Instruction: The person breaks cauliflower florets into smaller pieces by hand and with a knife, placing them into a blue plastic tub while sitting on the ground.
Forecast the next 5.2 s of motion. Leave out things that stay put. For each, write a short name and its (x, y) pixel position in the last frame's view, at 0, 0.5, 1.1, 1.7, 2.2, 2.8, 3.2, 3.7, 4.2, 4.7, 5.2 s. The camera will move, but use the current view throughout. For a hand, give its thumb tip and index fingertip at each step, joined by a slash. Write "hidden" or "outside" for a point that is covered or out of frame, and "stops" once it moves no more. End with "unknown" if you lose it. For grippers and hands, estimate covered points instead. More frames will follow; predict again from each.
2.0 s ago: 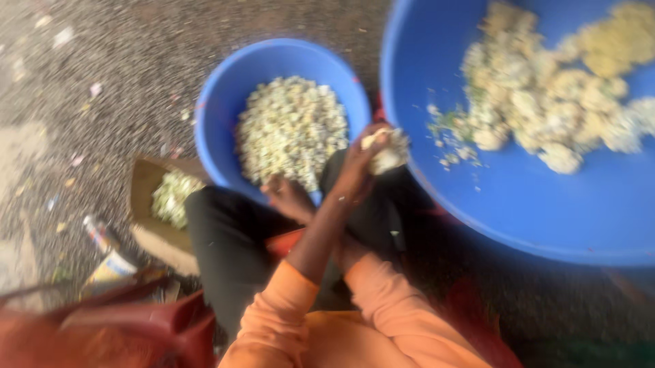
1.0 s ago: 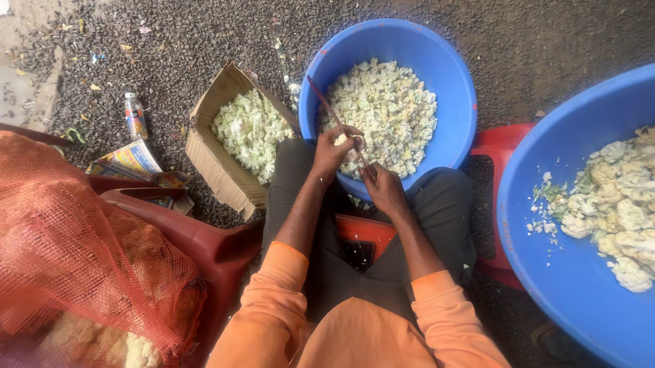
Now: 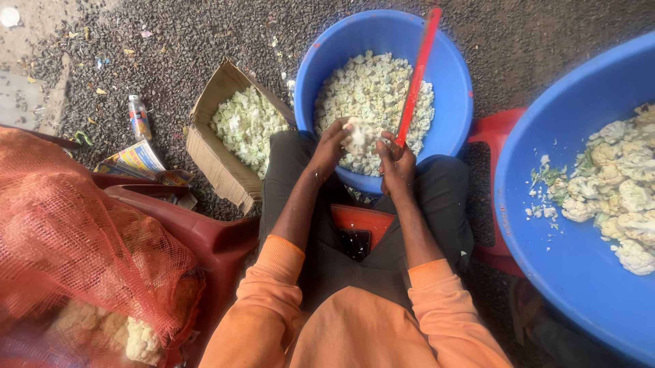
long red knife: (413, 90) (390, 92) (342, 111) (398, 93) (413, 96) (358, 109) (358, 102) (368, 106) (391, 102) (344, 118) (388, 101)
left hand: (351, 127)/(357, 121) (359, 135)/(349, 123) (362, 138)/(365, 133) (364, 136)/(371, 134) (363, 138)/(371, 131) (363, 139)/(364, 130) (365, 137)/(364, 135) (360, 133)/(361, 131) (361, 130)/(361, 119) (362, 134)/(359, 122) (356, 125)/(365, 119)
right hand: (377, 145)/(382, 137) (365, 153)/(377, 136) (355, 162)/(357, 164) (373, 148)/(374, 141) (389, 142)/(380, 147) (370, 156)/(371, 161) (365, 154)/(368, 157) (366, 153)/(363, 161) (376, 144)/(373, 152) (363, 162)/(367, 168) (368, 151)/(369, 147)

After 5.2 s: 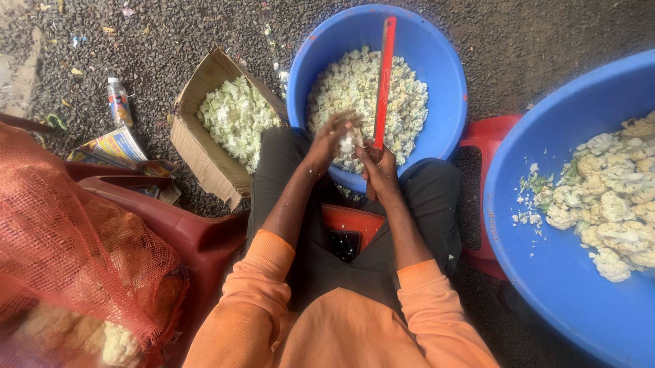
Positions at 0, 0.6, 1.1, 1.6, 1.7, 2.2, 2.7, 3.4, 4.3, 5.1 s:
long red knife: (382, 100) (336, 105) (364, 101) (371, 100) (338, 116) (327, 114) (355, 83) (335, 50) (354, 103) (348, 112)
cauliflower chunk: (348, 139) (342, 136) (337, 130) (336, 132) (332, 134) (339, 135) (333, 115) (321, 110) (336, 124) (336, 125)
left hand: (349, 123)/(358, 117) (357, 136)/(355, 134) (342, 123)/(346, 115) (324, 114)/(340, 115) (316, 111)/(337, 113) (344, 129)/(340, 122) (312, 103)/(334, 96) (324, 105)/(318, 101) (329, 118)/(337, 111) (338, 117)/(344, 112)
right hand: (360, 150)/(361, 146) (350, 158)/(355, 163) (347, 159)/(350, 155) (357, 154)/(357, 151) (346, 163)/(348, 163) (340, 163)/(346, 168) (342, 144)/(345, 141) (327, 110)/(334, 102) (357, 150)/(356, 158) (345, 151)/(341, 160)

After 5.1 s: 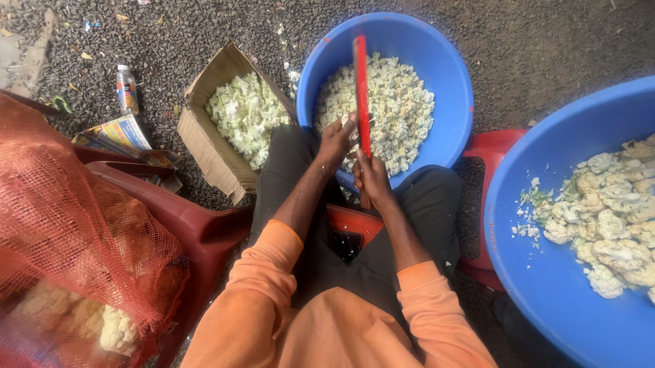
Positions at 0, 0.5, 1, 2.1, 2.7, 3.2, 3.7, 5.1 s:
long red knife: (363, 114) (398, 108) (372, 107) (350, 107) (405, 100) (407, 88) (400, 95) (399, 99)
cauliflower chunk: (350, 126) (362, 132) (355, 127) (352, 131) hidden hidden hidden hidden
cauliflower chunk: (559, 231) (559, 231) (559, 231) (559, 231) (559, 231) (550, 228) (547, 200) (352, 134)
left hand: (353, 118)/(359, 114) (362, 127)/(372, 117) (353, 129)/(359, 115) (362, 124)/(367, 129) (435, 154)/(434, 128) (538, 239)/(556, 241) (546, 183)/(552, 187) (362, 128)/(365, 124)
right hand: (357, 152)/(351, 161) (378, 140)/(372, 145) (366, 151)/(366, 155) (354, 157)/(360, 163) (376, 148)/(374, 156) (383, 156)/(378, 161) (377, 142)/(370, 150) (367, 149)/(374, 148)

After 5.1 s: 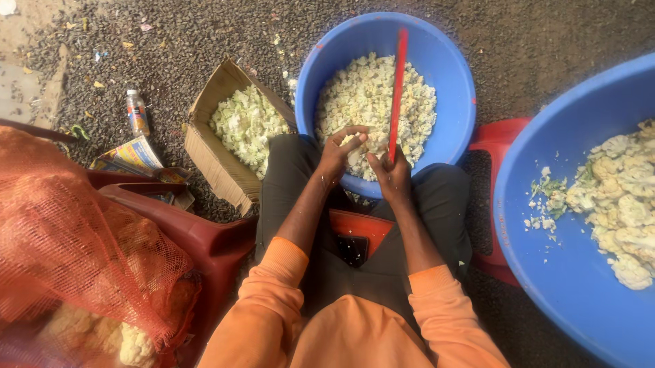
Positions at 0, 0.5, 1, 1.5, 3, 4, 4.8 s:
long red knife: (396, 104) (379, 112) (357, 111) (381, 113) (339, 121) (372, 111) (349, 124)
left hand: (363, 137)/(366, 132) (366, 139)/(367, 132) (372, 144)/(368, 135) (358, 134)/(359, 125) (359, 132)/(350, 132) (346, 125)/(358, 122) (366, 139)/(363, 131)
right hand: (369, 157)/(377, 154) (377, 156)/(380, 158) (366, 160)/(371, 163) (361, 159)/(369, 151) (353, 165)/(360, 172) (362, 157)/(363, 168) (351, 172)/(355, 179)

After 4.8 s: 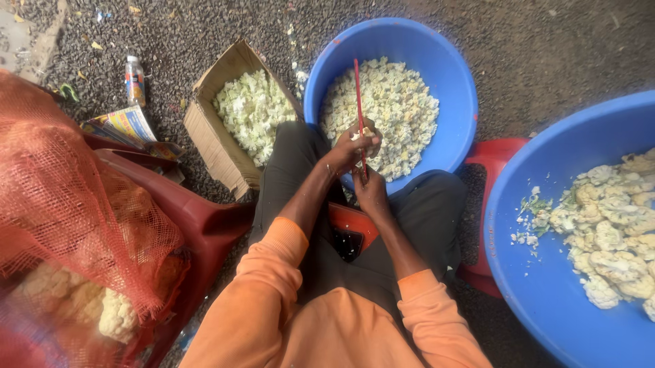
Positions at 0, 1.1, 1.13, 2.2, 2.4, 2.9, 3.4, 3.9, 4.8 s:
long red knife: (360, 123) (327, 40) (332, 41) (366, 108) (361, 110) (388, 117) (408, 99) (364, 111) (360, 113)
cauliflower chunk: (363, 136) (340, 122) (340, 121) (356, 132) (359, 134) (365, 136) (363, 139) (360, 134) (357, 130)
left hand: (378, 139)/(375, 131) (349, 120)/(342, 110) (351, 121)/(342, 111) (344, 117)/(356, 118) (357, 122)/(365, 125) (364, 122)/(373, 129) (364, 131)/(371, 125) (355, 122)/(365, 121) (346, 117)/(366, 120)
right hand: (355, 171)/(358, 178) (328, 113)/(340, 90) (334, 114)/(347, 90) (370, 154)/(371, 162) (363, 158)/(368, 163) (374, 149)/(365, 157) (381, 147)/(383, 148) (364, 156)/(368, 160) (362, 158)/(366, 162)

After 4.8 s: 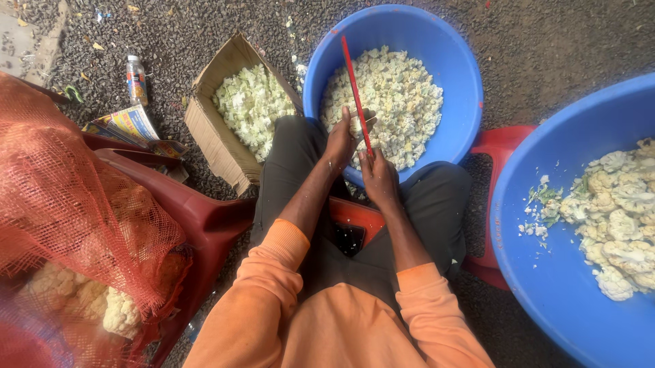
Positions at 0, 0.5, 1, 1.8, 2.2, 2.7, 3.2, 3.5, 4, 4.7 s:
long red knife: (359, 106) (361, 106) (390, 106) (423, 105) (412, 95) (418, 100) (399, 102) (360, 108) (371, 106) (382, 104)
small cauliflower floret: (574, 209) (574, 209) (574, 209) (574, 209) (561, 216) (560, 203) (346, 132) (350, 123) (351, 125) (360, 129)
left hand: (345, 111)/(367, 114) (366, 121)/(375, 118) (354, 131)/(366, 120) (445, 179)/(452, 153) (558, 231)/(585, 226) (572, 217)/(574, 204) (356, 124)/(354, 118) (353, 113)/(354, 118) (361, 120)/(349, 116) (349, 114)/(363, 114)
right hand: (362, 153)/(367, 156) (359, 151)/(361, 151) (371, 145)/(368, 147) (388, 147)/(388, 139) (391, 143)/(390, 146) (383, 149)/(383, 154) (381, 147)/(381, 136) (364, 159)/(366, 154) (365, 150)/(366, 158) (371, 153)/(369, 148)

